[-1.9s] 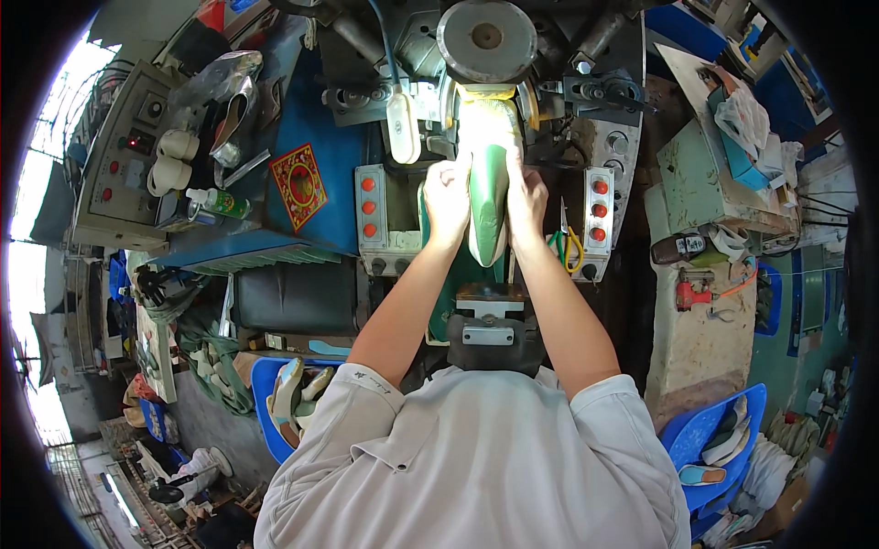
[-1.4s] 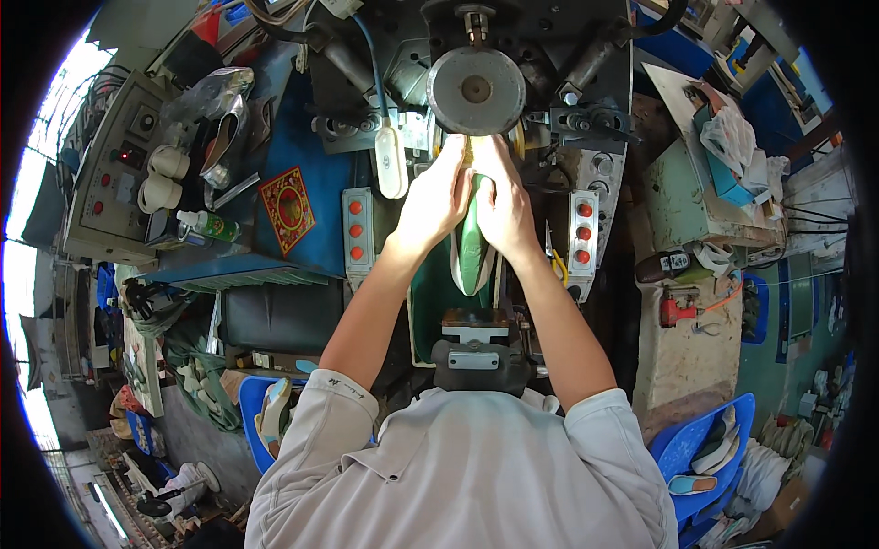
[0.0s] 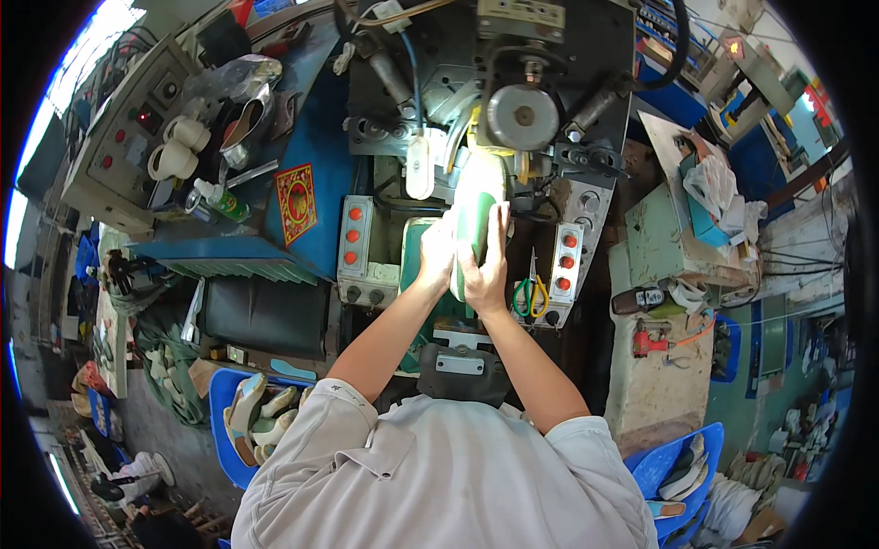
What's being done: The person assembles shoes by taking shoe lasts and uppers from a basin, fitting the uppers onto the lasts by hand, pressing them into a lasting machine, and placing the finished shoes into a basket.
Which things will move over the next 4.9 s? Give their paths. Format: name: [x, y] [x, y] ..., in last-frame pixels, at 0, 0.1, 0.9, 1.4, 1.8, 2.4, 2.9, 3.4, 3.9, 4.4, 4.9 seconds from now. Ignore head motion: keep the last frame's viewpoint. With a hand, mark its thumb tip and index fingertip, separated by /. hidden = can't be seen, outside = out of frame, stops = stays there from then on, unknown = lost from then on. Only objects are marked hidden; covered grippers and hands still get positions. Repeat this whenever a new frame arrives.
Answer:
cream shoe on green last: [477, 220] [476, 217] [431, 205] [402, 198] [389, 198] [399, 204] [471, 222] [471, 219] [470, 319] [495, 365] [535, 400]
cream shoe on green last: hidden hidden [699, 468] [699, 468] [699, 468] [645, 408] [637, 410] stops
blue plastic basin: [676, 478] [676, 478] [676, 478] [676, 468] [674, 427] stops
left hand: [458, 221]/[466, 212] [455, 213]/[467, 214] [413, 214]/[409, 203] [431, 234]/[399, 210] [425, 238]/[389, 215] [431, 250]/[403, 226] [468, 256]/[457, 233] [488, 256]/[453, 232] [440, 321]/[452, 307] [497, 350]/[474, 287] [532, 387]/[523, 345]
right hand: [462, 244]/[499, 206] [463, 242]/[500, 202] [634, 413]/[656, 425] [631, 407]/[644, 412] [665, 404]/[674, 418] [633, 414]/[639, 417] [644, 367]/[663, 362] [522, 268]/[523, 256] [525, 214]/[493, 217] [502, 343]/[489, 302] [551, 368]/[534, 337]

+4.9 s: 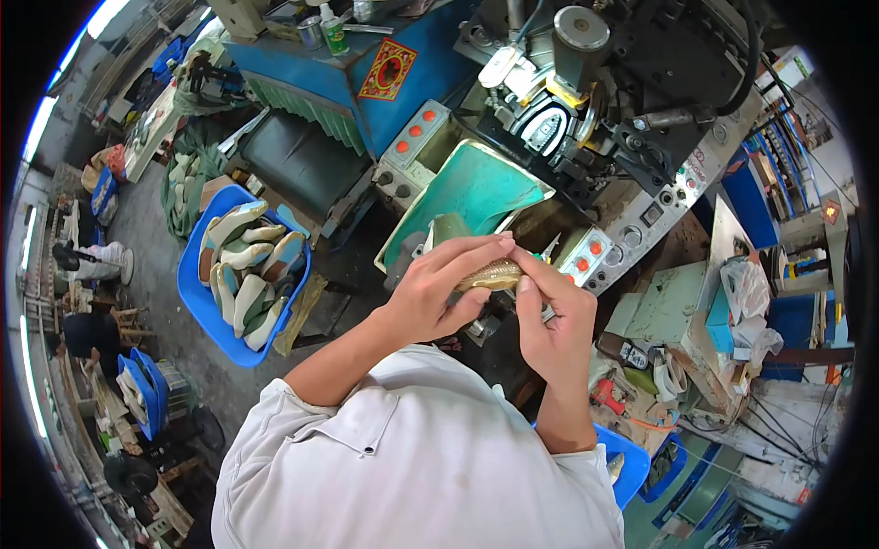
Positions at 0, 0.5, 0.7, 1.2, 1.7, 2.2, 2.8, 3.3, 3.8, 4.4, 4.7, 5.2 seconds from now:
cream shoe on green last: [483, 272] [430, 266] [390, 248] [205, 209] hidden hidden hidden hidden [225, 236] stops
cream shoe on green last: [562, 447] [562, 447] [562, 447] [562, 447] [562, 447] [562, 447] [562, 447] [569, 466] [533, 393] [400, 253] [404, 238] [469, 202]
cream shoe on green last: hidden hidden hidden hidden hidden [524, 461] [504, 496] [532, 490] stops
left hand: [487, 283]/[501, 238] [460, 273]/[452, 214] [407, 270]/[400, 183] [226, 210]/[228, 204] [253, 159]/[261, 153] [496, 248]/[509, 242] [534, 387]/[548, 394] [517, 379]/[530, 384] [512, 360]/[553, 342] [388, 264]/[378, 246] [399, 265]/[389, 231] [482, 155]/[490, 125]
right hand: [514, 282]/[515, 244] [462, 266]/[447, 233] [433, 251]/[426, 228] [341, 240]/[349, 192] [564, 414]/[576, 411] [514, 452]/[535, 470] [509, 497]/[515, 508] [553, 471]/[554, 476] [551, 392]/[568, 390] [429, 312]/[451, 298] [427, 297]/[459, 297] [505, 200]/[521, 196]

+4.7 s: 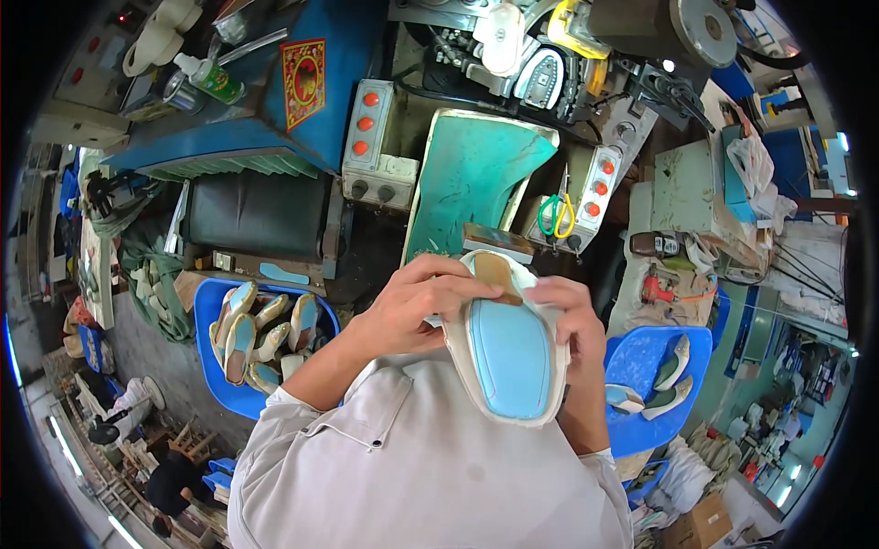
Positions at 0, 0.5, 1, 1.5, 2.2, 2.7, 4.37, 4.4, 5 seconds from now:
cream shoe on green last: [505, 340] [530, 237] [524, 246] [530, 141] [524, 134] [518, 132] [529, 117] [534, 118] [537, 124]
left hand: [477, 329]/[456, 311] [519, 172]/[503, 119] [520, 164]/[503, 119] [525, 96]/[517, 98] [519, 88]/[523, 95] [503, 105]/[492, 108] [491, 111]/[515, 116] [493, 112]/[517, 117] [487, 137]/[501, 141]
right hand: [519, 344]/[556, 336] [561, 213]/[563, 188] [557, 222]/[558, 206] [575, 102]/[562, 111] [568, 95]/[553, 104] [551, 112]/[548, 132] [506, 137]/[554, 131] [504, 140]/[553, 131] [522, 145]/[552, 126]

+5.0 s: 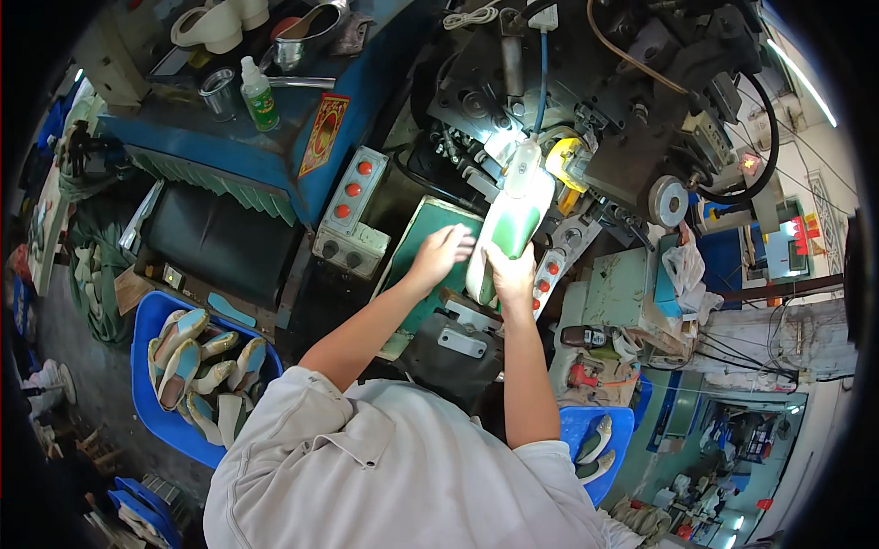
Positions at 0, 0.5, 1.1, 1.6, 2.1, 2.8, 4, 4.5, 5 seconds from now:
cream shoe on green last: [510, 226] [494, 228] [489, 232] [492, 230] [483, 219] [475, 219] [516, 358] [526, 389] [406, 391]
left hand: [461, 229]/[470, 234] [369, 316]/[371, 308] [358, 347]/[354, 338] [363, 314]/[360, 301] [353, 320]/[351, 309] [374, 311]/[375, 300] [536, 372]/[545, 343] [552, 426]/[538, 380] [400, 468]/[385, 428]
right hand: [492, 242]/[517, 228] [476, 248]/[479, 239] [471, 246]/[467, 237] [475, 251]/[472, 239] [528, 219]/[497, 210] [519, 218]/[485, 206] [552, 384]/[563, 345] [570, 415]/[535, 375] [413, 467]/[368, 413]

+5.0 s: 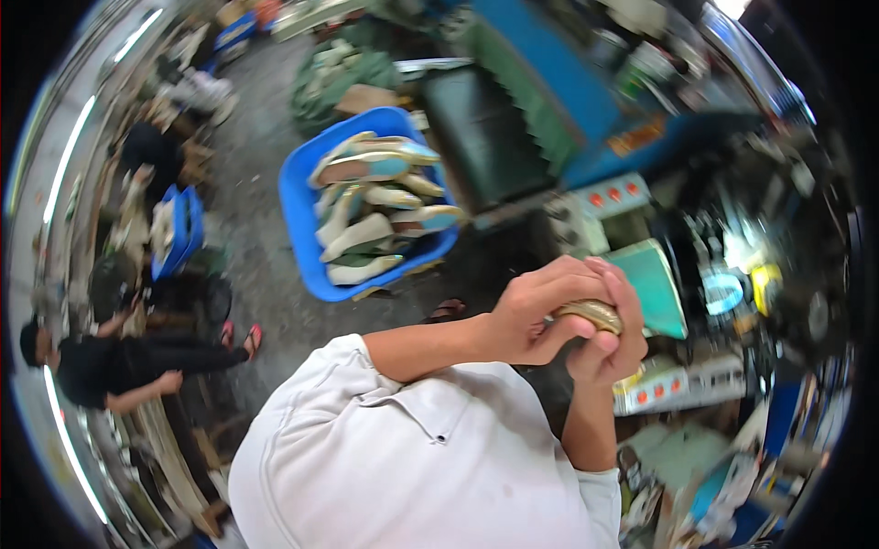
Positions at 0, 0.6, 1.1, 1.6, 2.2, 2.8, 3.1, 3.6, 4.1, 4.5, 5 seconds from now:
cream shoe on green last: [588, 317] [300, 187] hidden hidden [324, 191] [324, 191] [324, 191] [324, 191] [324, 191] [324, 191] hidden
cream shoe on green last: hidden hidden [497, 540] [519, 530] [606, 434] [640, 377] [676, 380] [691, 350] [691, 309] [692, 305] [684, 301]
left hand: [593, 328]/[607, 293] [289, 184]/[289, 173] [425, 75]/[421, 55] [620, 394]/[640, 402] [576, 406]/[602, 417] [622, 367]/[635, 336] [666, 397]/[689, 393] [698, 344]/[728, 299] [692, 295]/[699, 287] [702, 285]/[696, 280] [688, 280]/[684, 271]
right hand: [607, 333]/[610, 270] [530, 286]/[551, 264] [520, 521]/[532, 522] [500, 530]/[518, 534] [590, 436]/[612, 447] [615, 399]/[627, 417] [639, 383]/[661, 399] [678, 359]/[686, 353] [721, 317]/[708, 317] [720, 316]/[707, 313] [700, 313]/[682, 311]

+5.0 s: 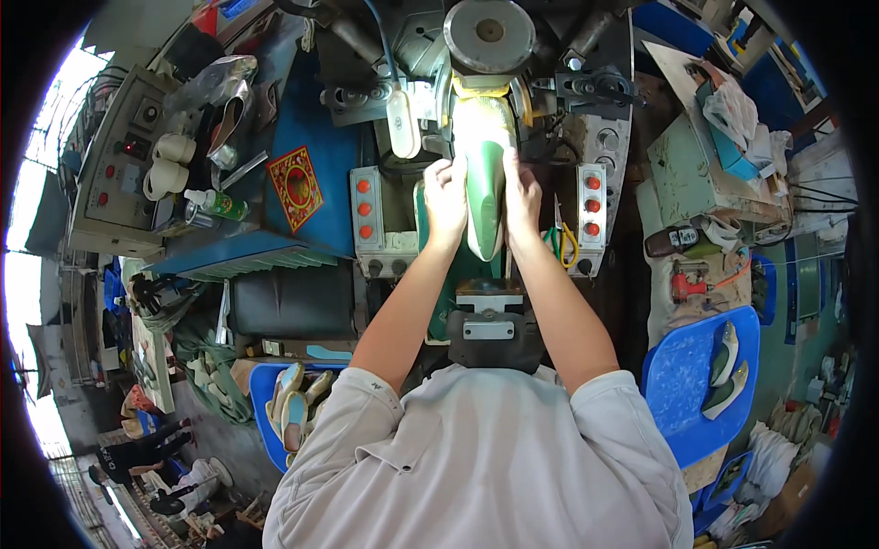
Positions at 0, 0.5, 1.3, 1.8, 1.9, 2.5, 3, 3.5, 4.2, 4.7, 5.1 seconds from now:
cream shoe on green last: [483, 178] [483, 191] [482, 167] [478, 170] [476, 171] [430, 179] [430, 188] [467, 186] [477, 192] stops
cream shoe on green last: [724, 355] [724, 355] [724, 355] [724, 355] [724, 355] [719, 349] [677, 364] [664, 372] hidden hidden hidden
left hand: [461, 163]/[454, 161] [476, 140]/[464, 104] [469, 180]/[456, 146] [459, 181]/[449, 154] [459, 182]/[444, 155] [427, 197]/[396, 173] [427, 208]/[389, 190] [459, 218]/[440, 196] [479, 264]/[453, 229] [430, 327]/[403, 306] [459, 292]/[440, 264]
right hand: [507, 154]/[502, 170] [483, 144]/[487, 114] [468, 178]/[494, 135] [483, 202]/[500, 162] [540, 223]/[557, 195] [709, 350]/[729, 344] [663, 371]/[678, 360] [657, 387]/[670, 377] [551, 197]/[538, 192] [519, 149]/[494, 155] [503, 149]/[487, 151]

